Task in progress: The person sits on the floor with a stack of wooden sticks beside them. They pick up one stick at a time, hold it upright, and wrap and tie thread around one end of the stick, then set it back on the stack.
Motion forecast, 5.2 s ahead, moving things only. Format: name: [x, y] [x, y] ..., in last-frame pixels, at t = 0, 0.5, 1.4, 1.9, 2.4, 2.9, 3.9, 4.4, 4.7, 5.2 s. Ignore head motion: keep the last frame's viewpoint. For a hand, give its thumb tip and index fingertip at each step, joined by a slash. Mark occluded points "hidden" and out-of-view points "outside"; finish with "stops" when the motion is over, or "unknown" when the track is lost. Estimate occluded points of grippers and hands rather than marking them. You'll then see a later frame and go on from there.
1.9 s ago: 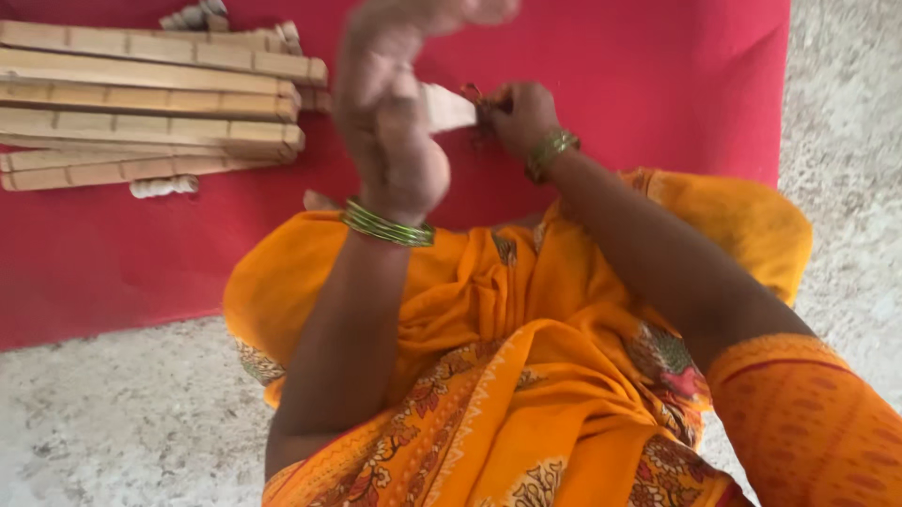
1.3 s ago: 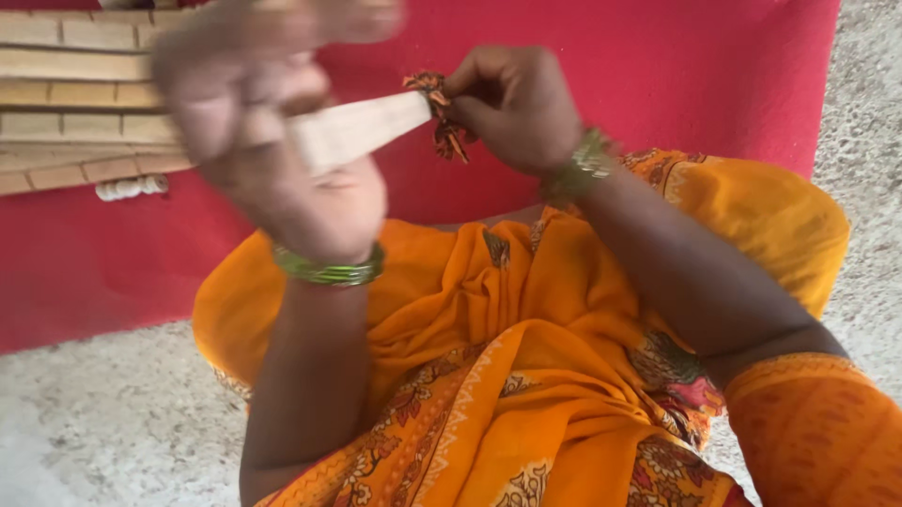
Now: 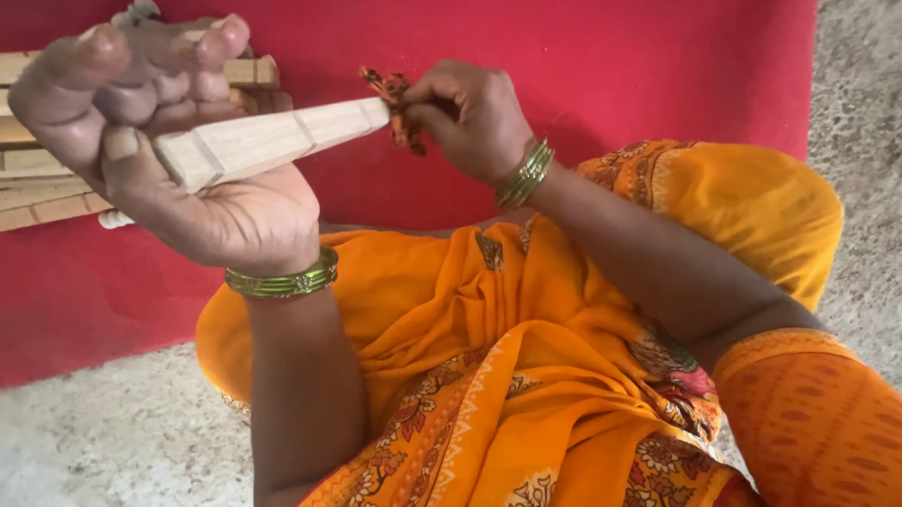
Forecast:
grooved wooden stick: [307, 131] [285, 104] [317, 164] [306, 167] [309, 168] [303, 167] [317, 169] [321, 179] [327, 164] [341, 182]
orange and dark thread bunch: [397, 107] [447, 79] [424, 116] [430, 102] [447, 98] [441, 106] [455, 101] [447, 106] [463, 93] [422, 119]
left hand: [119, 128]/[99, 47] [8, 96]/outside [121, 162]/[175, 77] [119, 157]/[184, 94] [107, 153]/[177, 94] [99, 151]/[163, 88] [158, 132]/[204, 93] [166, 139]/[210, 106] [158, 128]/[197, 90] [243, 103]/outside
right hand: [418, 102]/[415, 105] [462, 75]/[462, 70] [434, 111]/[431, 115] [435, 115]/[438, 115] [459, 101]/[458, 105] [445, 106]/[445, 101] [461, 99]/[456, 98] [457, 105]/[453, 102] [471, 97]/[468, 96] [424, 111]/[417, 107]

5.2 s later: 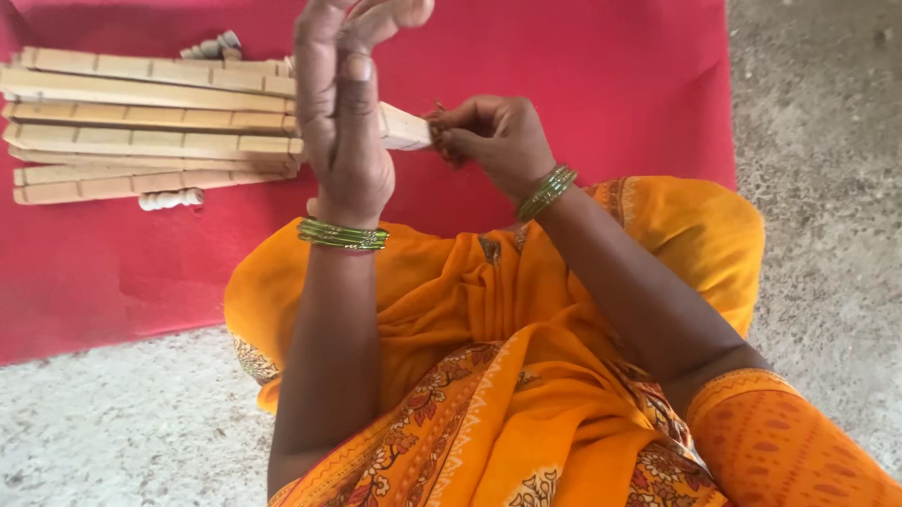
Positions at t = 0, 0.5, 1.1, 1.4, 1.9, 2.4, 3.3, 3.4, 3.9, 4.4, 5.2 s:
grooved wooden stick: [403, 130] [439, 133] [398, 124] [451, 142] [470, 151] [468, 149] [456, 144] [448, 141] [457, 144] [472, 148] [472, 150]
orange and dark thread bunch: [443, 137] [448, 129] [517, 106] [469, 141] [429, 149] [438, 147] [461, 140] [479, 146] [477, 161] [453, 144] [436, 161]
left hand: [354, 57]/outside [414, 63]/outside [258, 39]/[256, 6] [313, 103]/[352, 33] [408, 81]/[420, 76] [407, 75]/[424, 75] [395, 72]/[410, 70] [380, 63]/[398, 64] [400, 81]/[412, 80] [429, 91]/[445, 94] [410, 91]/[421, 93]
right hand: [445, 130]/[440, 126] [451, 121]/[446, 118] [524, 95]/[522, 97] [480, 135]/[474, 133] [433, 132]/[429, 131] [437, 145]/[435, 139] [470, 138]/[471, 126] [486, 151]/[482, 142] [484, 153]/[479, 145] [445, 142]/[439, 132] [432, 152]/[432, 148]

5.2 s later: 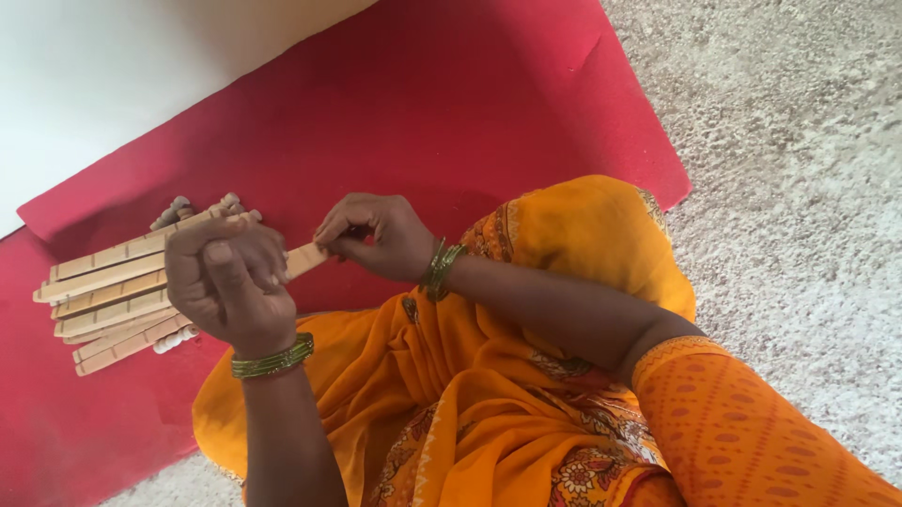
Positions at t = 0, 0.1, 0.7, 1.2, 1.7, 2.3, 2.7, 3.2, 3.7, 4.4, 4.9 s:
grooved wooden stick: [306, 258] [309, 256] [282, 264] [286, 266] [269, 268] [269, 262] [257, 263] [271, 254] [259, 255] [249, 257] [238, 244]
orange and dark thread bunch: [335, 249] [342, 243] [313, 262] hidden hidden [396, 218] [419, 210] [426, 193] [408, 191] [293, 236] [383, 218]
left hand: [211, 247]/[242, 233] [202, 250]/[233, 236] [217, 225]/[227, 194] [219, 235]/[225, 194] [214, 234]/[220, 195] [157, 267]/[158, 242] [167, 260]/[177, 238] [115, 295]/[141, 245] [159, 274]/[177, 222] [198, 258]/[145, 200] [119, 259]/[117, 227]
right hand: [330, 243]/[326, 241] [339, 234]/[331, 231] [309, 251]/[290, 247] [325, 250]/[308, 246] [310, 254]/[293, 251] [392, 216]/[387, 214] [412, 206]/[408, 206] [427, 181]/[423, 178] [409, 182]/[405, 177] [297, 232]/[284, 232] [394, 218]/[387, 215]

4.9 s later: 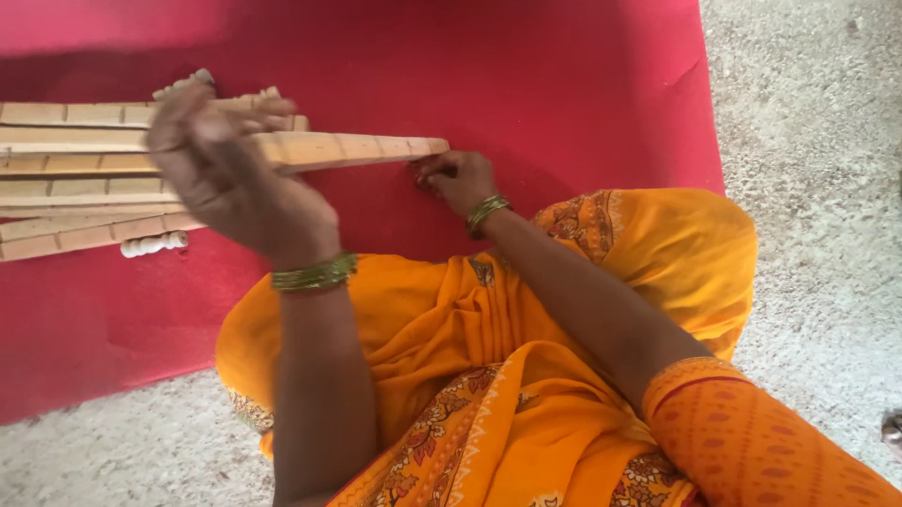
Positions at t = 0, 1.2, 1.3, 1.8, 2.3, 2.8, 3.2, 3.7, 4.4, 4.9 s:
grooved wooden stick: [342, 149] [372, 176] [370, 177] [338, 168] [340, 151] [342, 178] [376, 178] [354, 161] [313, 88] [412, 121]
orange and dark thread bunch: [421, 172] [438, 146] [434, 146] [352, 148] [456, 151] [440, 153] [295, 168] [458, 164] [461, 206] [447, 259]
left hand: [207, 119]/[193, 77] [243, 168]/[309, 114] [247, 159]/[312, 117] [258, 116]/[245, 54] [191, 116]/[167, 78] [158, 155]/[203, 104] [243, 134]/[239, 86] [281, 135]/[214, 62] [342, 119]/[337, 85] [400, 170]/[415, 125]
right hand: [434, 175]/[427, 170] [445, 152]/[441, 147] [436, 152]/[431, 145] [369, 164]/[358, 155] [454, 151]/[450, 147] [444, 157]/[438, 150] [338, 186]/[326, 176] [459, 168]/[454, 160] [479, 212]/[471, 206] [465, 264]/[459, 261]

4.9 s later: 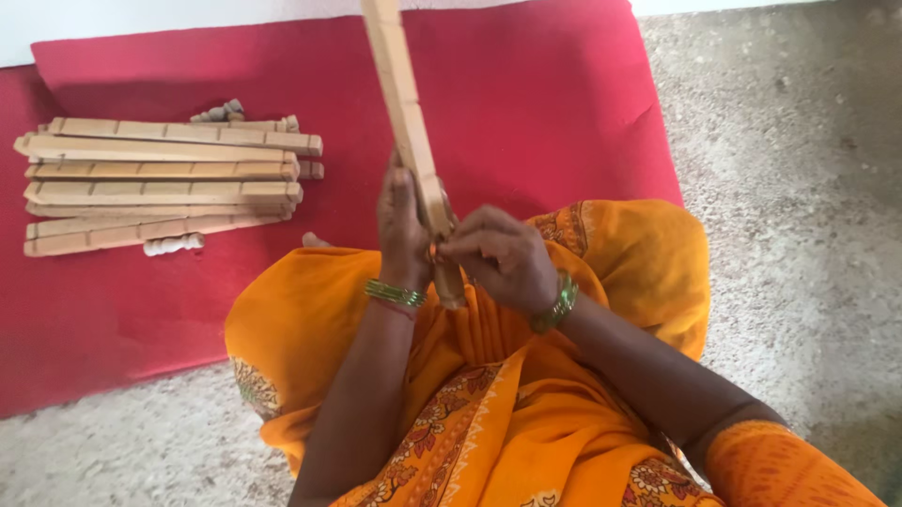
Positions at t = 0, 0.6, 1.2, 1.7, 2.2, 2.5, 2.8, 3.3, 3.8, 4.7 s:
grooved wooden stick: [410, 134] [452, 136] [406, 133] [436, 139] [433, 141] [423, 144] [430, 144] [469, 143] [419, 141] [450, 147]
orange and dark thread bunch: [438, 248] [452, 256] [468, 266] [468, 264] [469, 263] [469, 262] [454, 291] [462, 275] [471, 258] hidden
left hand: [399, 172]/[413, 140] [435, 179]/[440, 138] [403, 164]/[425, 133] [418, 170]/[442, 138] [416, 168]/[438, 141] [423, 176]/[416, 130] [416, 168]/[431, 132] [443, 183]/[458, 138] [426, 174]/[419, 131] [432, 178]/[443, 139]
right hand: [454, 253]/[448, 250] [470, 28]/[475, 41] [477, 264]/[472, 250] [454, 138]/[454, 142] [450, 157]/[444, 161] [483, 266]/[476, 269] [471, 283]/[460, 284] outside/[498, 9] [486, 264]/[481, 264] outside

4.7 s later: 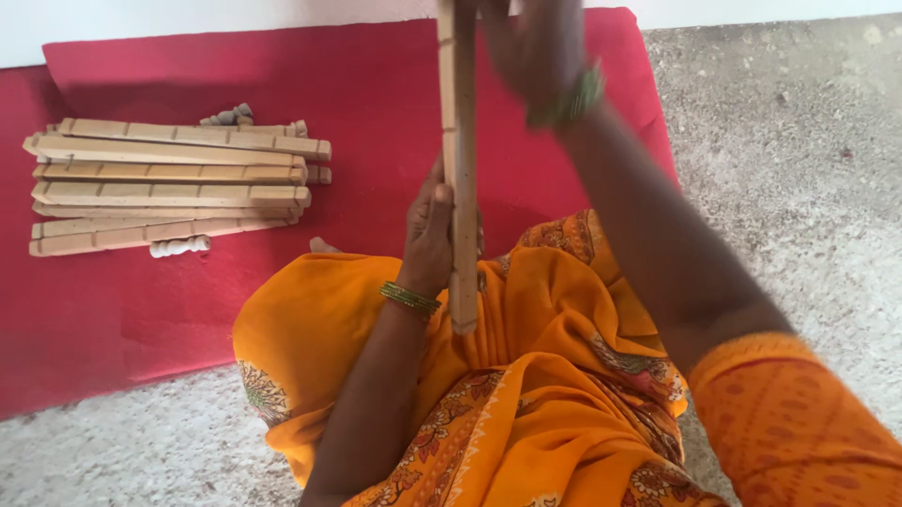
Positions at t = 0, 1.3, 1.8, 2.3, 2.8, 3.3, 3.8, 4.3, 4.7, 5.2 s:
grooved wooden stick: [459, 155] [497, 190] [448, 146] [399, 147] [396, 124] [392, 79] [395, 77] [419, 66] [420, 58] [436, 51]
orange and dark thread bunch: hidden [505, 31] [514, 129] [519, 192] [408, 139] [431, 162] [435, 164] [429, 141] [427, 141] [435, 144]
left hand: [442, 186]/[452, 147] [468, 216]/[507, 193] [434, 189]/[461, 167] [415, 138]/[385, 119] [360, 76]/[363, 54] [305, 16]/outside [355, 62]/[360, 15] [392, 58]/outside [391, 71]/[407, 23] [423, 56]/[417, 7]
right hand: [490, 3]/[488, 11] [530, 38]/[517, 44] [473, 327]/[457, 327] [530, 195]/[528, 194] [423, 145]/[418, 138] [434, 158]/[431, 153] [438, 157]/[434, 153] [435, 141]/[433, 135] stops

